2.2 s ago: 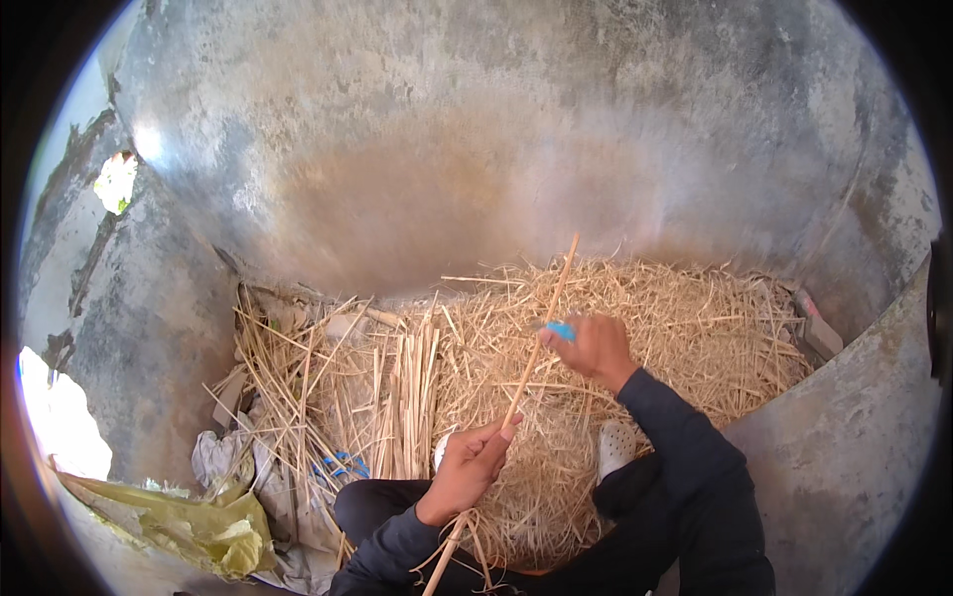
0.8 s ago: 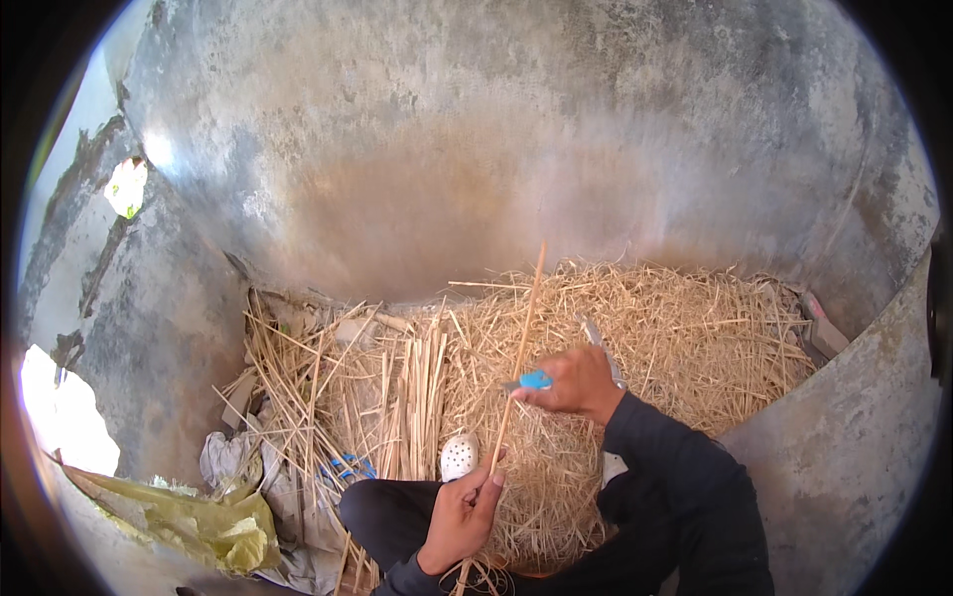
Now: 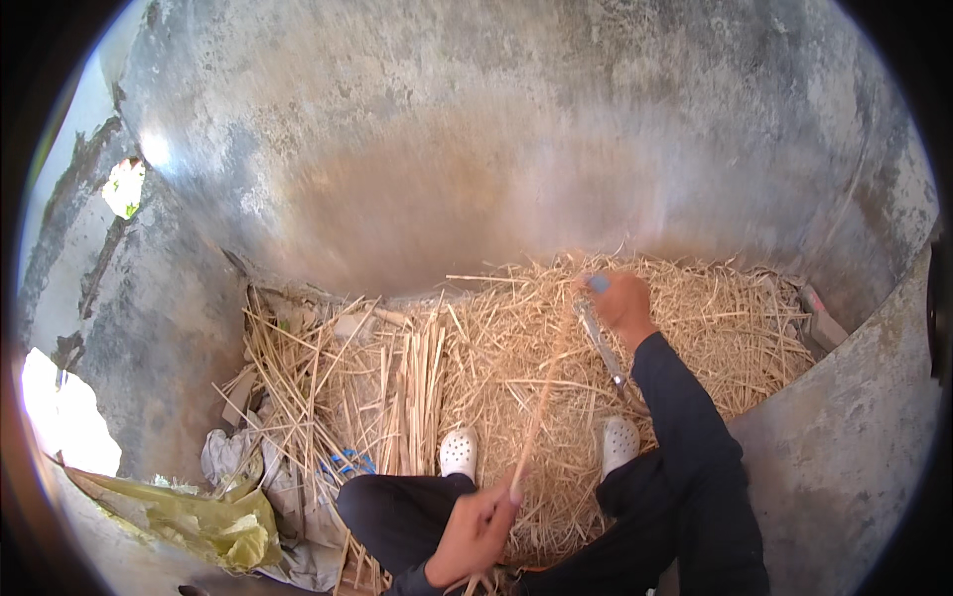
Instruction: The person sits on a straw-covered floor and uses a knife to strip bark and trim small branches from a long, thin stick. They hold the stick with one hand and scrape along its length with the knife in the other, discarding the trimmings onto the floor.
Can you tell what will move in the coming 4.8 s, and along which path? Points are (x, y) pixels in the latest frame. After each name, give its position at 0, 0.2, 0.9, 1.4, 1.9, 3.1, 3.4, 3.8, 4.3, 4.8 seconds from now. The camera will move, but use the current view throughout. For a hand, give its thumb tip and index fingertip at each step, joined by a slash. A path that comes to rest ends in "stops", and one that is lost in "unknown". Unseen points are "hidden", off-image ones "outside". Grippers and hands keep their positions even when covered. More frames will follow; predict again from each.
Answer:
long thin wooden stick: (533, 431) (522, 432) (503, 402) (517, 409) (527, 416) (504, 395) (526, 403) (529, 398) (498, 394) (512, 400)
blue utility knife: (599, 283) (648, 270) (530, 388) (557, 329) (573, 301) (528, 385) (575, 289) (574, 300) (525, 384) (557, 312)
left hand: (521, 503)/(526, 480) (505, 508)/(515, 484) (498, 462)/(515, 444) (505, 475)/(518, 453) (519, 482)/(532, 460) (496, 466)/(503, 438) (508, 468)/(517, 442) (510, 472)/(521, 447) (495, 466)/(502, 441) (500, 473)/(502, 446)
right hand: (587, 283)/(612, 292) (629, 263)/(639, 275) (511, 393)/(555, 378) (528, 352)/(561, 351) (557, 301)/(587, 303) (501, 409)/(550, 390) (534, 320)/(574, 322) (541, 319)/(571, 325) (508, 384)/(545, 372) (524, 338)/(565, 340)

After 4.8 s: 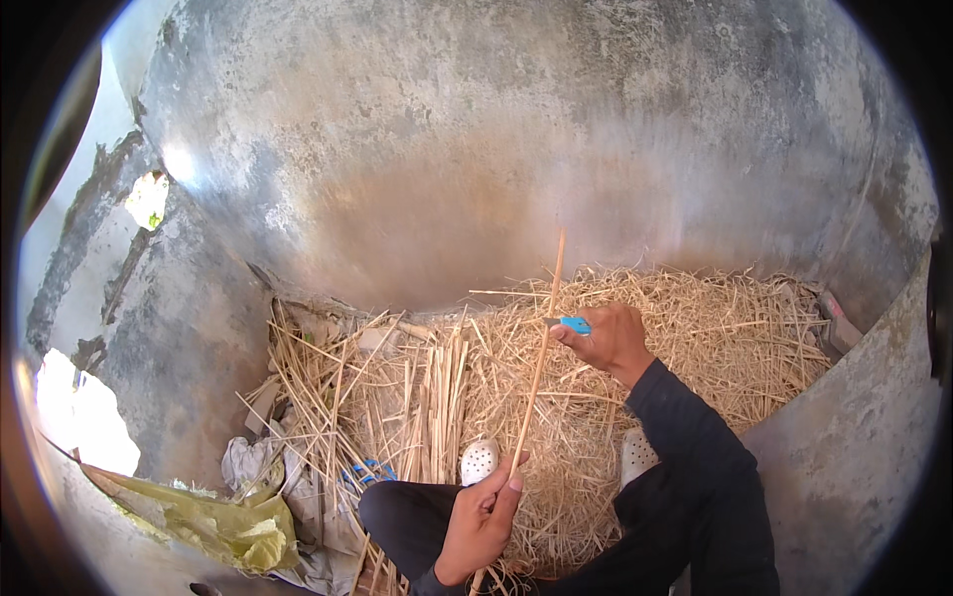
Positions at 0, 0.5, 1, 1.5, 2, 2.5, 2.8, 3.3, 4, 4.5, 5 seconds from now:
long thin wooden stick: (530, 410) (542, 418) (516, 402) (526, 406) (547, 416) (552, 453) (523, 418) (605, 443) (517, 408) (538, 417) (555, 409)
blue utility knife: (575, 325) (595, 307) (555, 398) (564, 344) (594, 310) (634, 277) (588, 319) (660, 270) (561, 348) (583, 325) (634, 293)
left hand: (517, 480)/(520, 455) (533, 489)/(540, 464) (501, 464)/(523, 445) (505, 467)/(527, 451) (527, 482)/(548, 467) (527, 504)/(549, 491) (501, 498)/(521, 479) (534, 535)/(549, 536) (500, 487)/(509, 467) (518, 509)/(531, 496) (526, 517)/(538, 497)
right hand: (542, 351)/(584, 352) (582, 298)/(612, 307) (532, 403)/(576, 389) (530, 371)/(572, 364) (565, 322)/(606, 325) (609, 282)/(639, 298) (574, 317)/(604, 325) (636, 260)/(651, 279) (533, 373)/(574, 367) (557, 337)/(595, 336) (610, 280)/(632, 311)

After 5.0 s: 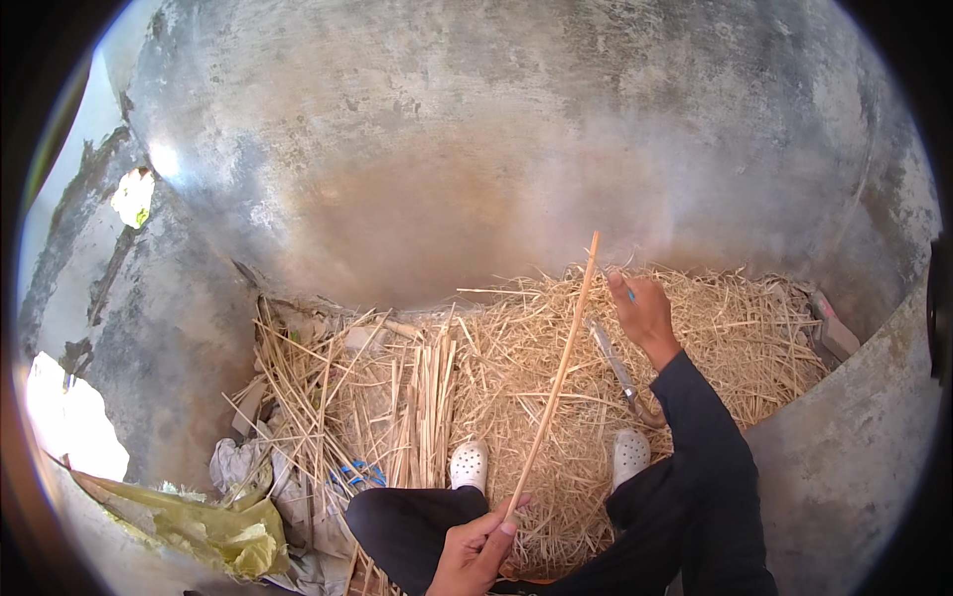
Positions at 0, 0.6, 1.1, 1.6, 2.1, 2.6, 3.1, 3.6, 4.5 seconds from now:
long thin wooden stick: (548, 416) (563, 431) (527, 418) (532, 404) (520, 391) (515, 397) (503, 409) (513, 404) (516, 432)
blue utility knife: (628, 294) (614, 286) (613, 300) (587, 317) (560, 357) (547, 355) (547, 347) (549, 360) (653, 286)
left hand: (520, 527)/(532, 506) (527, 536)/(533, 522) (505, 507)/(517, 489) (508, 482)/(523, 466) (506, 469)/(512, 445) (504, 486)/(506, 464) (488, 495)/(484, 479) (492, 506)/(491, 488) (488, 530)/(500, 516)
right hand: (604, 280)/(626, 312) (587, 289)/(612, 302) (592, 289)/(599, 319) (560, 302)/(558, 327) (527, 387)/(576, 373) (529, 363)/(575, 356) (517, 371)/(562, 369) (525, 370)/(566, 372) (630, 274)/(655, 307)

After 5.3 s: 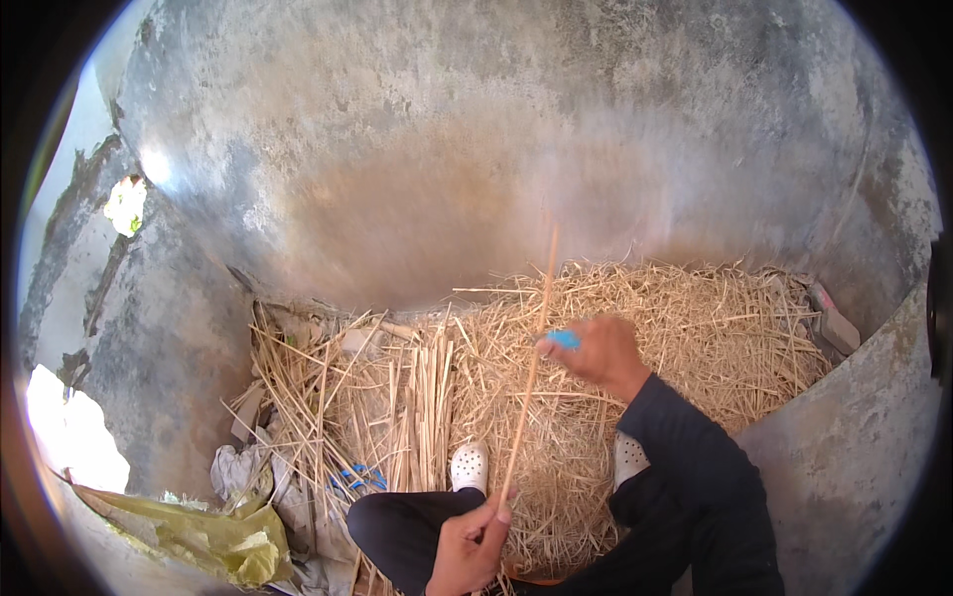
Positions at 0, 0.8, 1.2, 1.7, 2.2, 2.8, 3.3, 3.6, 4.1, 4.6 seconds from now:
long thin wooden stick: (524, 414) (543, 422) (554, 430) (524, 404) (532, 414) (520, 417) (536, 424) (580, 439) (497, 399) (526, 409)
blue utility knife: (564, 340) (591, 314) (654, 283) (561, 342) (580, 308) (559, 340) (591, 296) (661, 276) (528, 421) (567, 324)
left hand: (508, 507)/(512, 489) (509, 538)/(513, 524) (509, 553)/(519, 538) (507, 494)/(521, 472) (509, 517)/(524, 500) (506, 521)/(515, 498) (515, 524)/(526, 503) (512, 536)/(526, 518) (485, 506)/(509, 487) (507, 524)/(525, 508)
right hand: (536, 361)/(578, 361) (560, 330)/(595, 336) (634, 275)/(656, 306) (528, 372)/(575, 367) (541, 335)/(586, 340) (530, 366)/(569, 357) (562, 310)/(601, 310) (623, 252)/(644, 282) (505, 440)/(552, 412) (534, 349)/(575, 352)

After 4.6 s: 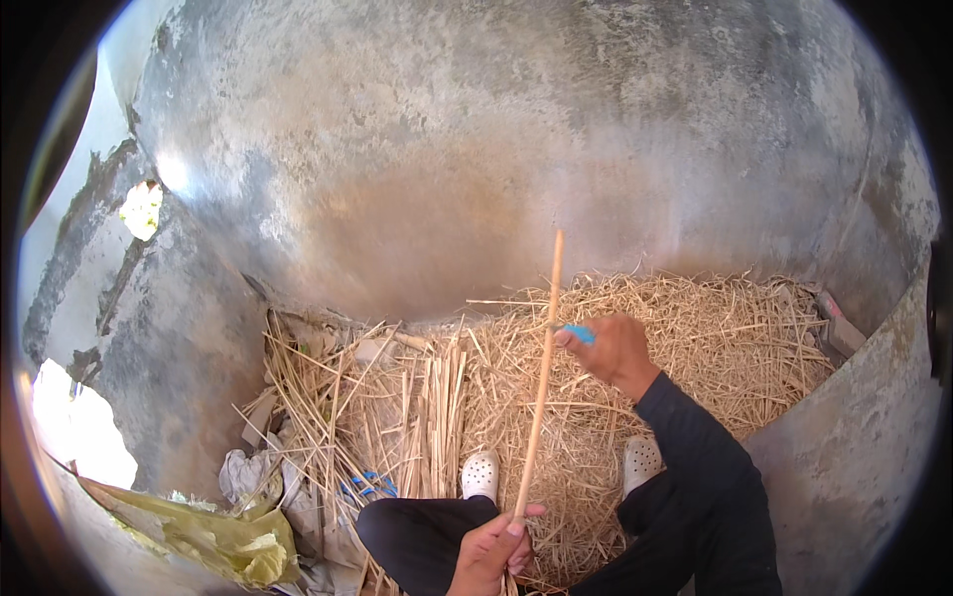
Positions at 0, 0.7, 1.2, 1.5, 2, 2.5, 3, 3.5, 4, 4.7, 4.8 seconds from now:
long thin wooden stick: (539, 414) (527, 412) (527, 413) (544, 420) (523, 411) (558, 434) (539, 376) (547, 363) (523, 408) (549, 434) (536, 433)
blue utility knife: (579, 334) (545, 428) (546, 413) (575, 351) (549, 382) (609, 291) (587, 340) (580, 346) (576, 341) (608, 306) (584, 345)
left hand: (519, 525)/(536, 511) (516, 519)/(531, 514) (522, 521)/(534, 504) (524, 527)/(538, 510) (523, 515)/(536, 499) (533, 537)/(548, 527) (537, 461)/(551, 440) (539, 411)/(552, 403) (522, 417)/(540, 423) (533, 473)/(548, 471) (528, 482)/(541, 479)
right hand: (547, 357)/(586, 361) (519, 457)/(564, 431) (527, 419)/(556, 406) (542, 376)/(573, 376) (525, 403)/(575, 380) (595, 294)/(625, 305) (566, 323)/(554, 358) (546, 338)/(542, 363) (542, 367)/(588, 366) (570, 331)/(615, 334) (555, 368)/(596, 365)

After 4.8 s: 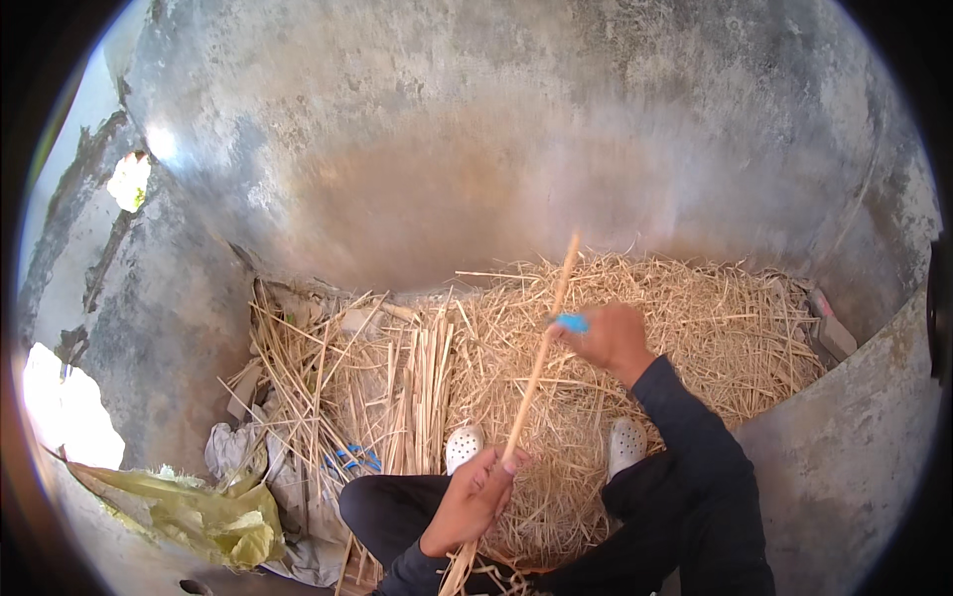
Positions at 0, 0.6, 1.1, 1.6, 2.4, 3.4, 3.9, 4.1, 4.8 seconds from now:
long thin wooden stick: (523, 411) (526, 409) (531, 421) (511, 382) (513, 399) (495, 407) (505, 386) (516, 395) (516, 393)
blue utility knife: (573, 322) (572, 317) (589, 293) (543, 384) (544, 371) (638, 275) (547, 367) (563, 337) (546, 361)
left hand: (514, 462)/(527, 459) (516, 476)/(527, 465) (534, 506)/(542, 493) (507, 451)/(515, 425) (509, 475)/(522, 458) (497, 488)/(509, 468) (504, 471)/(511, 443) (509, 479)/(517, 451) (511, 487)/(521, 462)
right hand: (543, 344)/(585, 343) (539, 344)/(580, 346) (591, 281)/(621, 288) (524, 389)/(566, 369) (514, 398)/(559, 380) (615, 266)/(638, 292) (519, 388)/(568, 369) (526, 371)/(574, 359) (528, 361)/(572, 350)

